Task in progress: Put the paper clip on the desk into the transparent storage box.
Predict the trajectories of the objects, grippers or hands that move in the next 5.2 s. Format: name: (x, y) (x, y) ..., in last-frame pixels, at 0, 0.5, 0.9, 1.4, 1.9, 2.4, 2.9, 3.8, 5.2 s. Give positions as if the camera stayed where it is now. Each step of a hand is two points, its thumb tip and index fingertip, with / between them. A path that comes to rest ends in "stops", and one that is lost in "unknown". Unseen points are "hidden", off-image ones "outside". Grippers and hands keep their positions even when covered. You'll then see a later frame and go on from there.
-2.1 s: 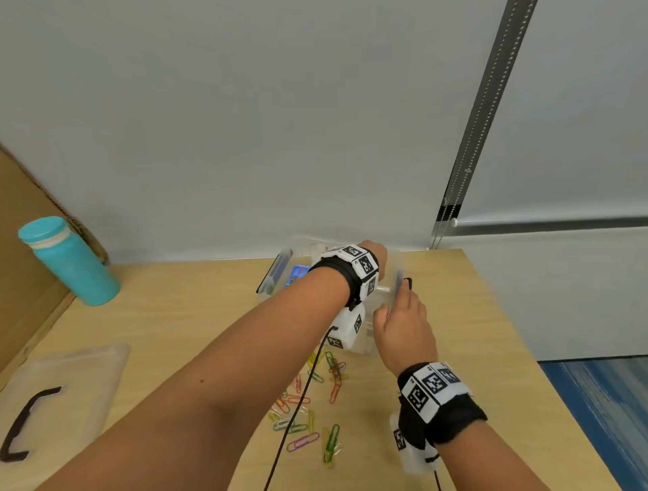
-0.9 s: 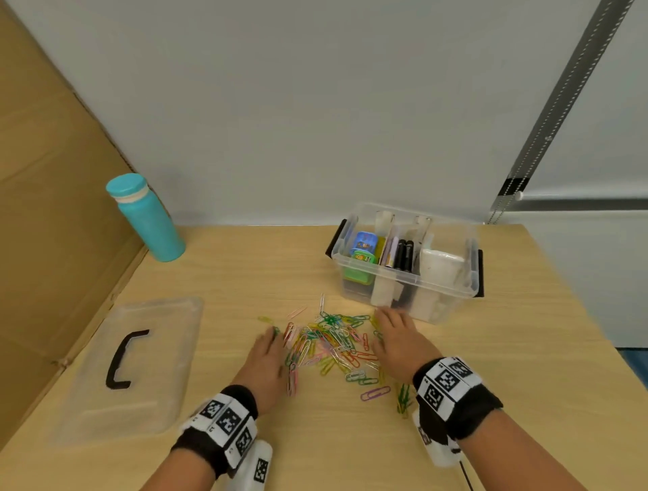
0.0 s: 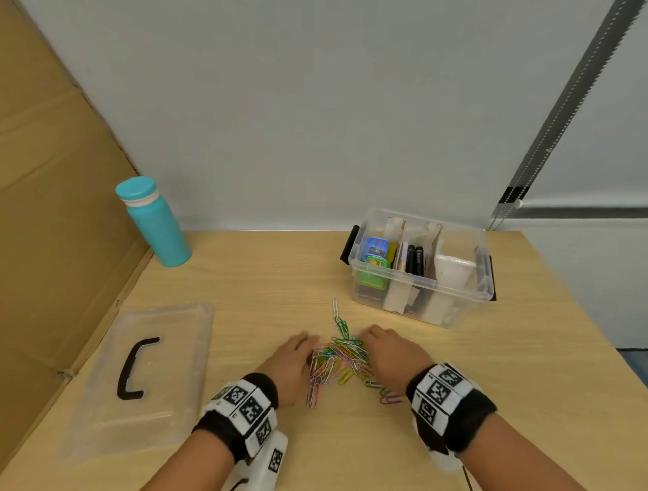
transparent storage box: (420, 269) (420, 269) (420, 269) (420, 269) (420, 269) (420, 269) (415, 268) (378, 267) (382, 275)
pile of colorful paper clips: (340, 361) (327, 368) (356, 369) (356, 367) (359, 372) (357, 373) (360, 372) (385, 380) (356, 366)
left hand: (305, 363)/(318, 330) (284, 392)/(289, 369) (336, 371)/(310, 339) (335, 364)/(339, 349) (334, 347)/(334, 337) (334, 349)/(337, 339) (334, 357)/(341, 348) (423, 286)/(419, 284) (335, 361)/(339, 352)
right hand: (377, 353)/(357, 328) (367, 354)/(349, 325) (388, 409)/(401, 348) (383, 366)/(377, 356) (428, 325)/(417, 315) (449, 273)/(446, 269) (480, 276)/(488, 260) (444, 283)/(454, 263) (377, 362)/(367, 357)

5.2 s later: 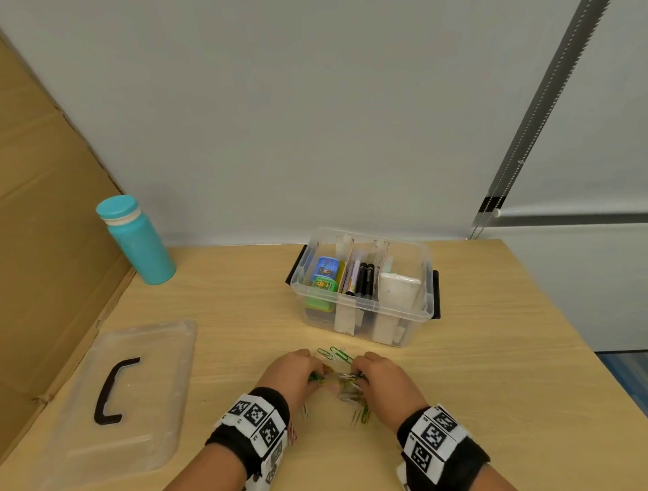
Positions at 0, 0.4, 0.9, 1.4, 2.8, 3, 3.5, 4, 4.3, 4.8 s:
pile of colorful paper clips: (340, 380) (339, 385) (341, 388) (345, 385) (346, 385) (336, 382) (337, 382) (337, 388) (334, 388) (332, 390)
small bunch of paper clips: hidden hidden hidden hidden hidden hidden hidden (391, 357) (415, 292) (396, 289)
small bunch of paper clips: hidden (379, 350) (409, 280) hidden hidden hidden hidden hidden hidden hidden
left hand: (319, 376)/(323, 366) (316, 363)/(319, 352) (313, 364)/(318, 352) (319, 367)/(327, 355) (299, 439)/(296, 359) (311, 418)/(311, 348) (320, 375)/(326, 363) (310, 370)/(318, 363) (306, 367)/(313, 359) (302, 372)/(309, 365)
right hand: (361, 375)/(351, 370) (375, 356)/(370, 353) (413, 278)/(407, 274) (422, 286)/(417, 272) (368, 426)/(392, 369) (345, 429)/(356, 365) (357, 380)/(349, 373) (381, 364)/(377, 356) (406, 296)/(403, 285) (397, 294)/(391, 293)

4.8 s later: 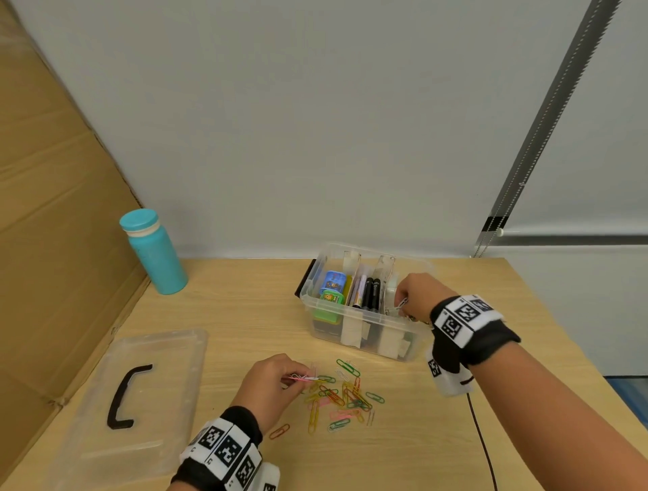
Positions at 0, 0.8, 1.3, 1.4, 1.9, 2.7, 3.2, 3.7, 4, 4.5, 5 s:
pile of colorful paper clips: (340, 397) (383, 400) (383, 400) (383, 400) (383, 400) (325, 390) (328, 403) (330, 406) (334, 407) (344, 407) (344, 407)
left hand: (309, 382)/(317, 375) (422, 300)/(425, 295) (411, 305)/(417, 298) (403, 299)/(410, 292) (286, 440)/(282, 392) (334, 439)/(322, 369) (317, 393)/(322, 382) (311, 397)/(314, 390) (311, 401)/(316, 396) (337, 370)/(343, 361) (410, 310)/(401, 313)
right hand: (402, 308)/(397, 307) (428, 324)/(430, 301) (430, 322)/(429, 301) (431, 322)/(429, 301) (352, 426)/(371, 369) (327, 423)/(332, 371) (349, 393)/(345, 388) (388, 338)/(386, 335) (398, 304)/(401, 307) (426, 325)/(427, 298) (429, 326)/(428, 300)

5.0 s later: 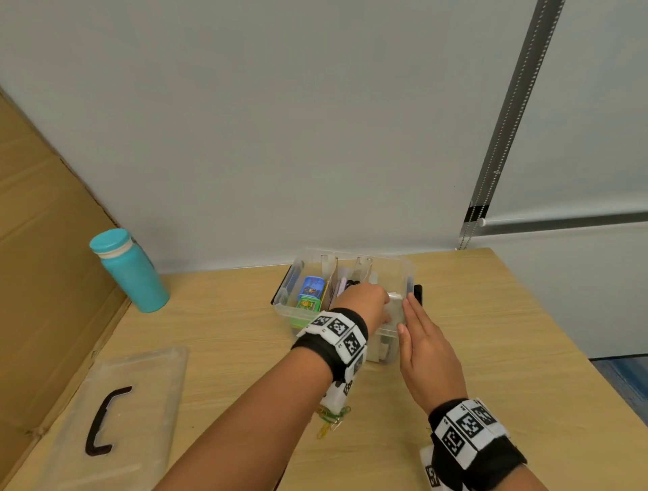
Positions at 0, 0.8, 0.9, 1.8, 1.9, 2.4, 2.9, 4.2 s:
pile of colorful paper clips: (332, 417) (302, 417) (301, 416) (295, 420) (293, 421) (296, 419) (303, 411) (278, 443)
left hand: (385, 312)/(378, 315) (287, 444)/(298, 393) (291, 433)/(301, 396) (266, 400)/(279, 398) (257, 399)/(266, 400) (289, 400)/(280, 406) (298, 414)/(295, 408) (266, 432)/(271, 441)
right hand: (401, 328)/(402, 299) (320, 427)/(316, 395) (319, 415)/(314, 399) (346, 381)/(342, 395) (346, 390)/(340, 402) (332, 420)/(335, 415) (338, 406)/(341, 411) (307, 397)/(315, 400)

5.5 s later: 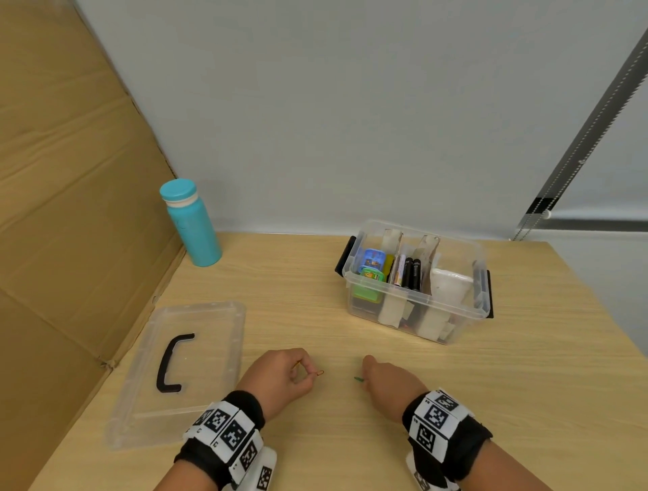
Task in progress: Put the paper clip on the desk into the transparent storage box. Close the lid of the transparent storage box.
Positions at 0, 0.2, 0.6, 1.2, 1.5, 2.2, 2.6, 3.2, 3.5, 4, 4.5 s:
transparent lid with black handle: (181, 368) (181, 368) (181, 368) (181, 368) (181, 368) (181, 368) (181, 368) (181, 368) (195, 362) (200, 361) (248, 308)
pile of colorful paper clips: (314, 373) (319, 363) (348, 355) (340, 359) (362, 372) hidden hidden hidden hidden hidden hidden
left hand: (315, 376)/(315, 376) (322, 367)/(320, 369) (349, 360)/(349, 363) (342, 364)/(341, 366) (364, 377)/(363, 380) (459, 294)/(446, 296) (461, 291)/(448, 296) (317, 323)/(304, 282) (187, 342)/(155, 327) (179, 338)/(152, 328) (209, 268)/(211, 252)
right hand: (368, 381)/(365, 376) (391, 387)/(394, 393) (469, 311)/(476, 322) (438, 287)/(437, 294) (484, 276)/(474, 267) (482, 293)/(481, 263) (483, 291)/(484, 260) (480, 293)/(477, 266) (359, 312)/(352, 279) (245, 340)/(251, 314) (291, 287)/(301, 244)

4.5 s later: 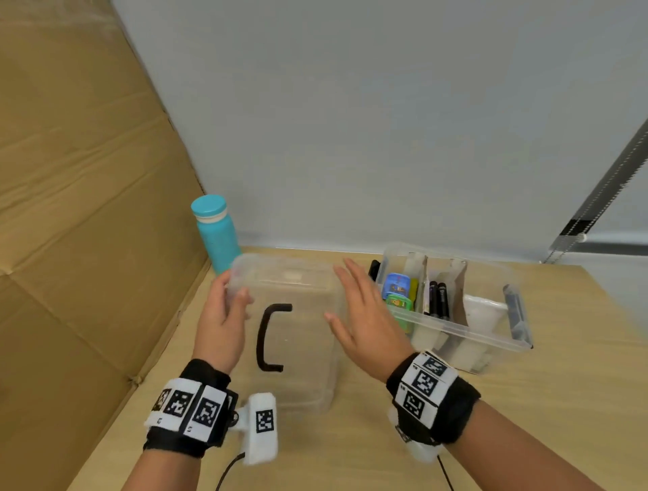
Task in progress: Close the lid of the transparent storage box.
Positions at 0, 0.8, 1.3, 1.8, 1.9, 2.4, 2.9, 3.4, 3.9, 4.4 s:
transparent storage box: (453, 309) (453, 309) (444, 325) (436, 324) stops
transparent lid with black handle: (283, 332) (475, 294) (457, 294) (446, 293) (446, 294) (448, 297) stops
left hand: (243, 289)/(245, 271) (408, 278)/(391, 254) (396, 287)/(371, 263) (397, 289)/(365, 273) (398, 290)/(365, 275) (400, 296)/(362, 269) (405, 298)/(342, 271) (416, 305)/(357, 271) (421, 304)/(369, 274) (412, 297)/(370, 258)
right hand: (326, 311)/(336, 266) (522, 290)/(524, 286) (502, 287)/(497, 276) (492, 283)/(489, 273) (492, 284)/(488, 274) (491, 286)/(496, 260) (464, 282)/(492, 261) (464, 284)/(494, 261) (463, 284)/(493, 262) (459, 284)/(504, 286)

